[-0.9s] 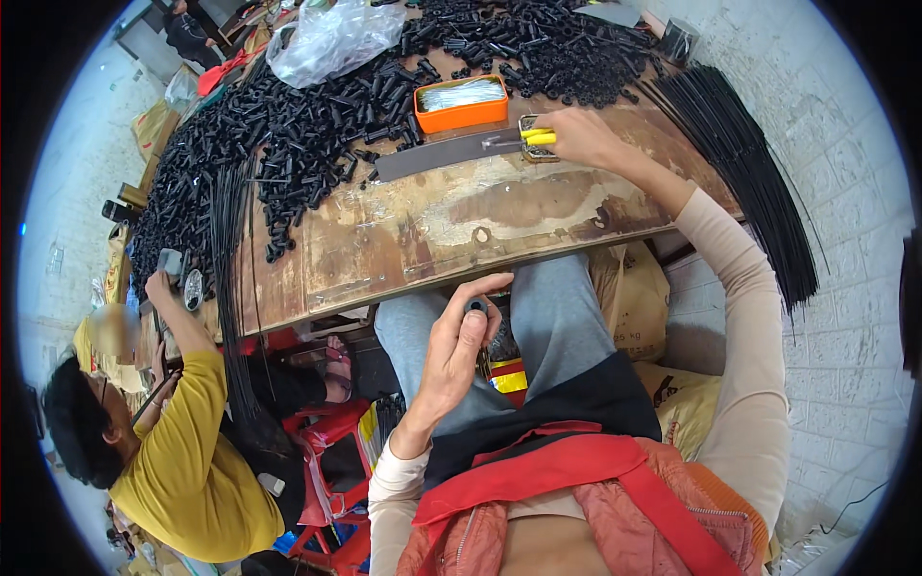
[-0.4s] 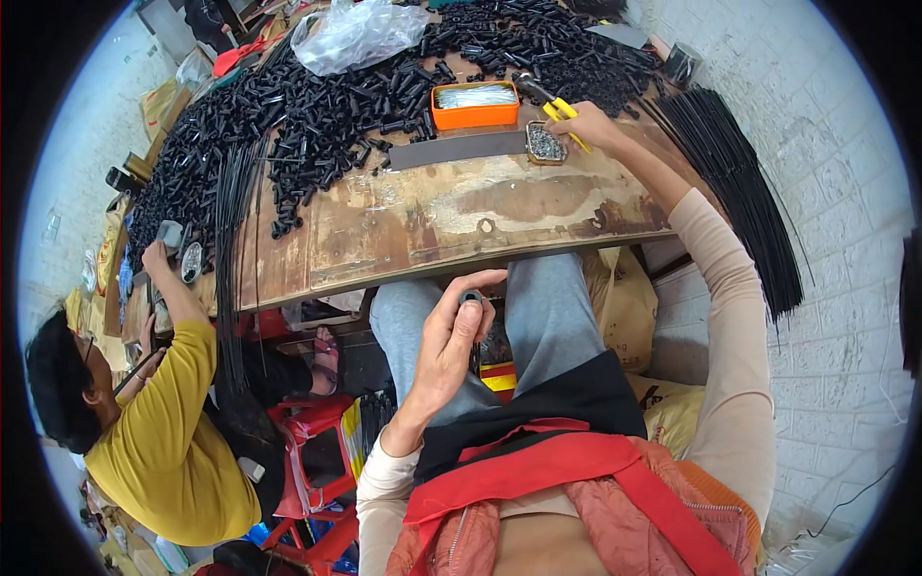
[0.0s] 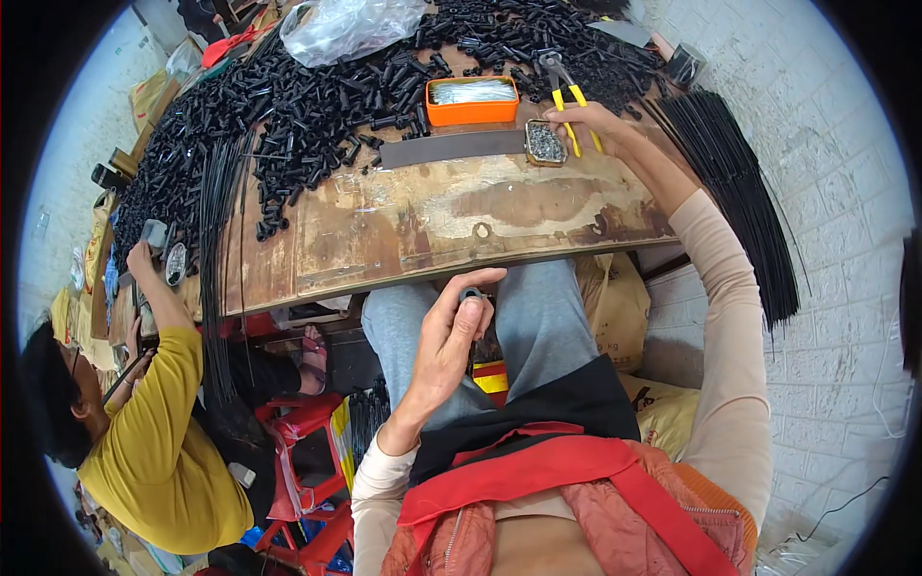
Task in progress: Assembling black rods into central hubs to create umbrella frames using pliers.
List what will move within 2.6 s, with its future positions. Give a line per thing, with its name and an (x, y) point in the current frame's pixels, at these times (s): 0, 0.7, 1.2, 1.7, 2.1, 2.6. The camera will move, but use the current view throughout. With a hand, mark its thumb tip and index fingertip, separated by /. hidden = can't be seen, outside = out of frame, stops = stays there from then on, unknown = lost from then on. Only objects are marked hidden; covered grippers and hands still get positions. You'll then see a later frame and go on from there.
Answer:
yellow-handled pliers: (565, 92) (605, 133) (636, 154) (626, 199) (616, 306) (606, 323)
black umbrella hub with rods: (471, 304) (496, 346) (519, 329) (514, 302) (498, 356) (481, 360)
small metal pin: hidden hidden hidden hidden (516, 356) (496, 362)
left hand: (478, 296)/(500, 275) (503, 339)/(523, 308) (528, 321)/(543, 299) (520, 293)/(533, 268) (494, 355)/(525, 306) (476, 362)/(509, 311)
right hand: (550, 115)/(552, 120) (580, 148)/(576, 149) (616, 160)/(610, 160) (579, 244)/(584, 233) (537, 355)/(543, 344) (511, 366)/(522, 357)

